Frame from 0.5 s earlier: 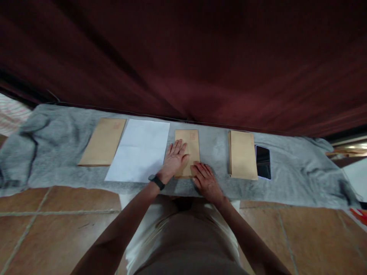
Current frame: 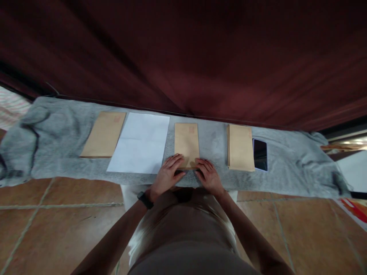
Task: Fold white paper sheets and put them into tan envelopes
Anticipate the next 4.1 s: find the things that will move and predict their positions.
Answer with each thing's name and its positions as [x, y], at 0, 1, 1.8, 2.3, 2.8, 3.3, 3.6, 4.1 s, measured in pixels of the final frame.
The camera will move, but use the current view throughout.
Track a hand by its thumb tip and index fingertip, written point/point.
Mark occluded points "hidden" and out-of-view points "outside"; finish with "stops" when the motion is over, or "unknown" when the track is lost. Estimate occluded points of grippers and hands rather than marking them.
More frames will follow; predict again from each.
left hand: [184, 173]/[186, 161] [177, 167]/[185, 164] [183, 173]/[185, 163] [184, 153]/[182, 148] [181, 154]/[180, 148] [181, 154]/[181, 147] [181, 157]/[177, 147] [179, 158]/[178, 150]
right hand: [197, 172]/[193, 167] [197, 167]/[194, 159] [197, 171]/[194, 163] [197, 150]/[196, 148] [199, 150]/[197, 148] [201, 151]/[197, 151] [201, 151]/[198, 147] [195, 170]/[191, 168]

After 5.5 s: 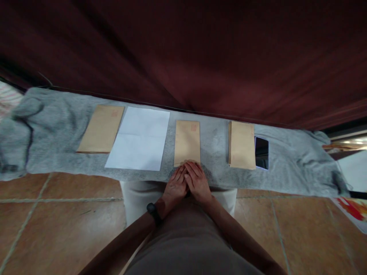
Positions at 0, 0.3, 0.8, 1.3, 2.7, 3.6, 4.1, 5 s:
tan envelope with red stamp mark: [188, 143] [187, 143] [188, 142] [188, 142] [204, 133] [194, 146] stops
left hand: [188, 182]/[193, 170] [185, 181]/[188, 166] [186, 182]/[188, 166] [184, 180]/[187, 165] [194, 157]/[187, 146] [183, 166]/[182, 154] [181, 168]/[182, 157] [192, 187]/[192, 171]
right hand: [188, 176]/[184, 164] [188, 178]/[188, 164] [186, 180]/[188, 165] [186, 179]/[189, 165] [207, 155]/[203, 154] [206, 169]/[204, 167] [189, 183]/[186, 168] [200, 184]/[197, 171]

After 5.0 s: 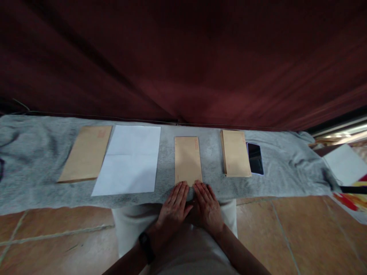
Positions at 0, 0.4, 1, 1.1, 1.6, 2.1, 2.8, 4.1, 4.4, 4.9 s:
left hand: [191, 206]/[189, 188] [188, 202]/[194, 187] [187, 198]/[190, 185] [189, 198]/[192, 185] [182, 191]/[188, 183] [187, 183]/[191, 179] [182, 179]/[181, 180] [181, 198]/[184, 183] [182, 197]/[185, 182] [184, 199]/[182, 182]
right hand: [199, 201]/[193, 187] [194, 201]/[190, 186] [195, 197]/[191, 184] [194, 196]/[190, 183] [202, 185]/[200, 172] [207, 173]/[199, 168] [194, 177]/[195, 178] [187, 197]/[187, 183] [187, 196]/[187, 181] [191, 197]/[195, 181]

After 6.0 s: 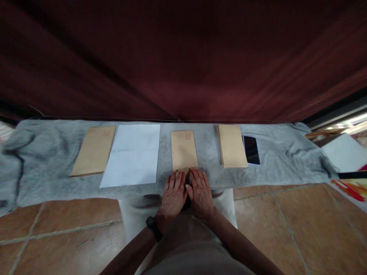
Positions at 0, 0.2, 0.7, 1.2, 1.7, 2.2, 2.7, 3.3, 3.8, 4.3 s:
left hand: [184, 187]/[184, 174] [183, 186]/[185, 173] [179, 182]/[178, 174] [178, 172]/[172, 164] [187, 171]/[185, 170] [192, 172]/[188, 172] [183, 173]/[185, 172] [185, 173]/[184, 175] [185, 172]/[186, 170] [183, 172]/[181, 174]
right hand: [187, 185]/[189, 172] [186, 185]/[188, 171] [193, 184]/[195, 170] [194, 183]/[195, 170] [196, 182]/[196, 169] [194, 170]/[193, 170] [197, 169]/[196, 174] [192, 170]/[191, 175] [193, 170]/[193, 172] [196, 168]/[195, 171]

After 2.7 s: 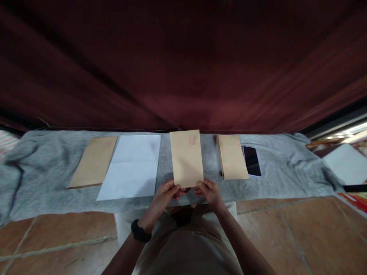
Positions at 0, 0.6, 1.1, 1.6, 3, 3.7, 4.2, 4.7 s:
tan envelope with red stamp mark: [186, 159] [179, 159] [181, 159] [182, 162] stops
left hand: [183, 185]/[185, 184] [185, 186]/[184, 187] [185, 185]/[187, 182] [183, 184]/[181, 186] [189, 174]/[190, 161] [187, 160]/[188, 150] [188, 172]/[191, 161] [188, 165]/[188, 153]
right hand: [198, 181]/[196, 186] [192, 182]/[191, 188] [193, 182]/[193, 184] [197, 180]/[195, 183] [183, 198]/[179, 186] stops

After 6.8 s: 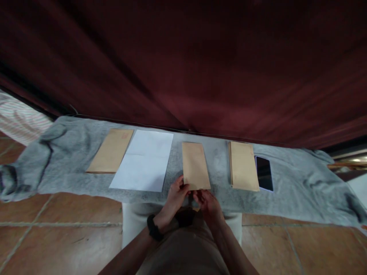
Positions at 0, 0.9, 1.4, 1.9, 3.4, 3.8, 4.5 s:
left hand: [193, 185]/[193, 179] [195, 190]/[198, 181] [198, 177]/[199, 164] [201, 163]/[201, 151] [195, 171]/[197, 158] [202, 172]/[206, 163] [190, 173]/[192, 161]
right hand: [202, 189]/[194, 191] [194, 204]/[189, 193] stops

